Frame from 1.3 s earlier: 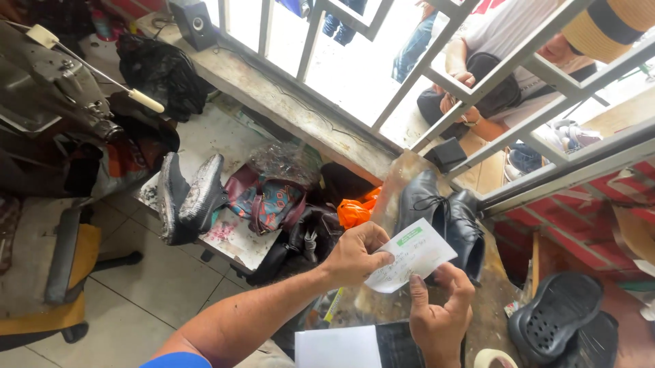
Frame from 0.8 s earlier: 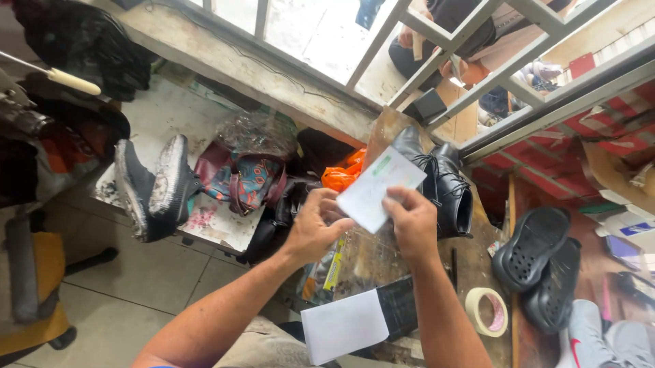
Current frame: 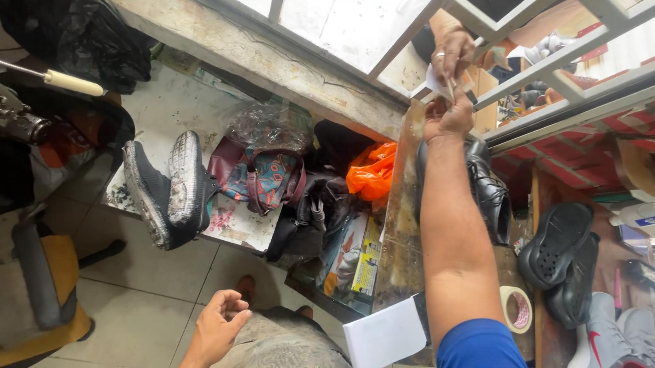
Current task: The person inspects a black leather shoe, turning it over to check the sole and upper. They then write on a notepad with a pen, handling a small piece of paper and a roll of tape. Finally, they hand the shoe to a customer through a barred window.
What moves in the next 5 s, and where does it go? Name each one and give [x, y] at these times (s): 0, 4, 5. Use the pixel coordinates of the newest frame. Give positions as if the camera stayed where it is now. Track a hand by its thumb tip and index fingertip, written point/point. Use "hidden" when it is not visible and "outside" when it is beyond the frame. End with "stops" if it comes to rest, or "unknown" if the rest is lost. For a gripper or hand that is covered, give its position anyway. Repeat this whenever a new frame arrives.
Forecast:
left hand: [247, 312]/[241, 300] outside outside
right hand: [455, 91]/[454, 85] outside outside

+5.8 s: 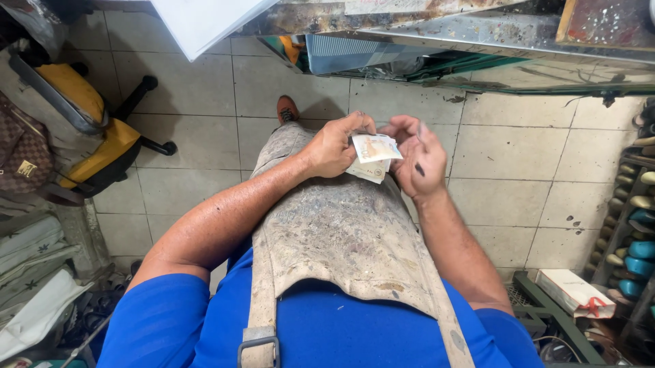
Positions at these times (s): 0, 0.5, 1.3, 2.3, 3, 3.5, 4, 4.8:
folded wad of banknotes: [370, 168] [381, 147] [384, 185] hidden hidden hidden hidden hidden
white receipt notepad: [213, 20] [213, 20] [213, 20] [213, 20] [213, 20] [213, 20] [213, 20] outside
left hand: [360, 144]/[376, 130] [377, 145]/[384, 123] [359, 161]/[366, 134] [287, 162]/[279, 147] [240, 111]/[231, 86] outside outside outside
right hand: [386, 153]/[388, 131] [380, 140]/[394, 118] [387, 187]/[385, 179] [352, 146]/[365, 147] outside outside outside outside

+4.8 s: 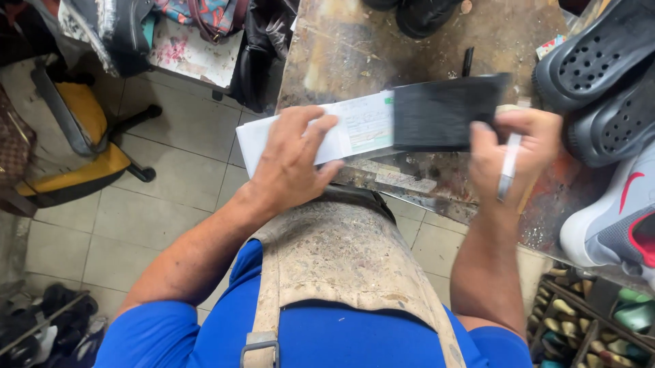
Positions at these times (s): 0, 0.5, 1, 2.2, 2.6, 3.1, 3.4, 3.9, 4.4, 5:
white receipt notepad: [322, 133] [329, 133] [329, 133] [319, 131] [321, 124] [331, 127] [336, 130] [331, 130] stops
black carbon paper sheet: [448, 114] [554, 156] [545, 160] [383, 110] [384, 114] [416, 101] stops
clear ballpoint pen with black cap: [509, 167] [613, 217] [608, 223] [376, 178] [359, 177] [415, 193] [494, 174] [471, 183] [458, 168] [451, 174]
left hand: [341, 162]/[336, 120] [374, 154]/[373, 106] [377, 158]/[374, 124] [321, 145]/[306, 142] [325, 140]/[312, 137] [356, 155]/[340, 140] [373, 172]/[372, 137] [360, 185]/[385, 143] [354, 184]/[381, 141] [353, 184]/[382, 140]
right hand: [481, 125]/[505, 119] [563, 181]/[619, 192] [555, 185]/[611, 196] [354, 148]/[377, 139] [333, 168]/[354, 155] [398, 161]/[419, 157] [490, 152]/[505, 154] [446, 157]/[444, 152] [427, 141]/[430, 144] [422, 147]/[425, 150]

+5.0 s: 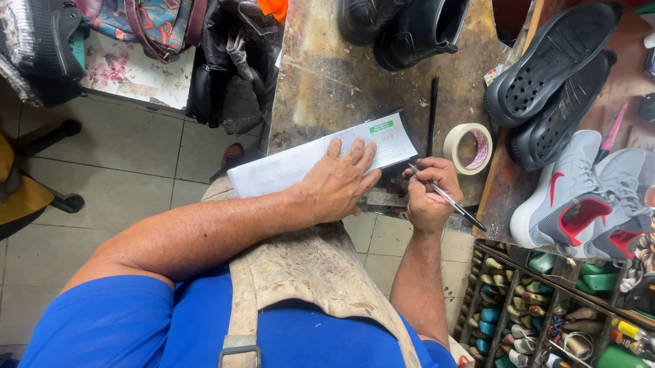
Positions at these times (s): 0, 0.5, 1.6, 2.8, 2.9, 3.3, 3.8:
white receipt notepad: [322, 157] [322, 159] [324, 157] [325, 156] [325, 155] [324, 155] [338, 160]
clear ballpoint pen with black cap: [447, 198] [439, 162] [434, 164] [436, 165] [436, 163] [435, 163] [346, 211]
left hand: [355, 210]/[378, 167] [355, 209]/[376, 158] [352, 212]/[374, 159] [353, 212]/[372, 160] [352, 212]/[372, 160] [353, 210]/[375, 157] [289, 260]/[290, 238]
right hand: [415, 172]/[418, 175] [396, 145]/[403, 147] [393, 144]/[399, 147] [397, 141]/[403, 145] [397, 141]/[404, 145] [400, 139]/[406, 144] [327, 199]/[325, 184]

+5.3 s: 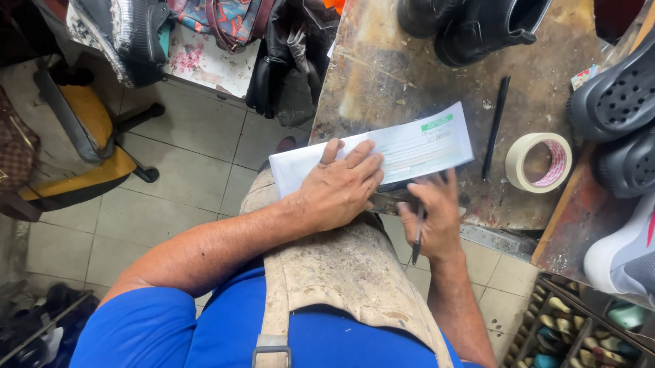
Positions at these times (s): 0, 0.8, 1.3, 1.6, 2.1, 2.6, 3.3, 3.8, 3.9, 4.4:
clear ballpoint pen with black cap: [420, 225] [424, 156] [422, 159] [427, 159] [429, 162] [431, 160] [432, 161] [444, 155] [439, 159] [444, 157]
left hand: [367, 204]/[379, 173] [359, 215]/[378, 174] stops
right hand: [404, 200]/[411, 184] [382, 139]/[388, 143] [385, 141]/[388, 145] [388, 140]/[391, 145] [389, 141]/[393, 146] [394, 141]/[398, 145] [397, 140]/[399, 145] [403, 138]/[407, 141] stops

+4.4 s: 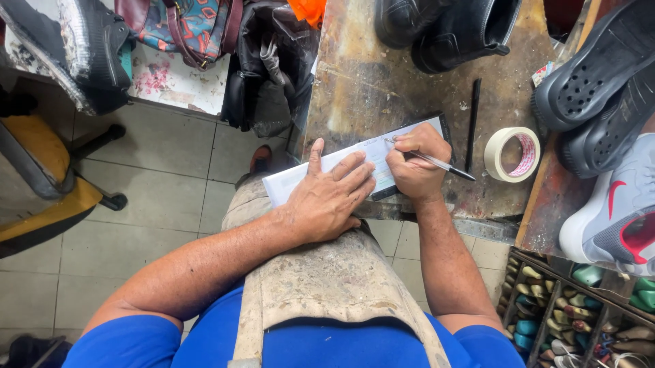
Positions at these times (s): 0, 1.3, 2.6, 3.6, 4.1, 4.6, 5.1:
clear ballpoint pen with black cap: [433, 160] [417, 170] [419, 172] [419, 172] [425, 168] stops
right hand: [393, 145]/[398, 149] [376, 154]/[383, 159] [380, 153]/[387, 158] [386, 154]/[390, 159] [391, 151]/[396, 157] stops

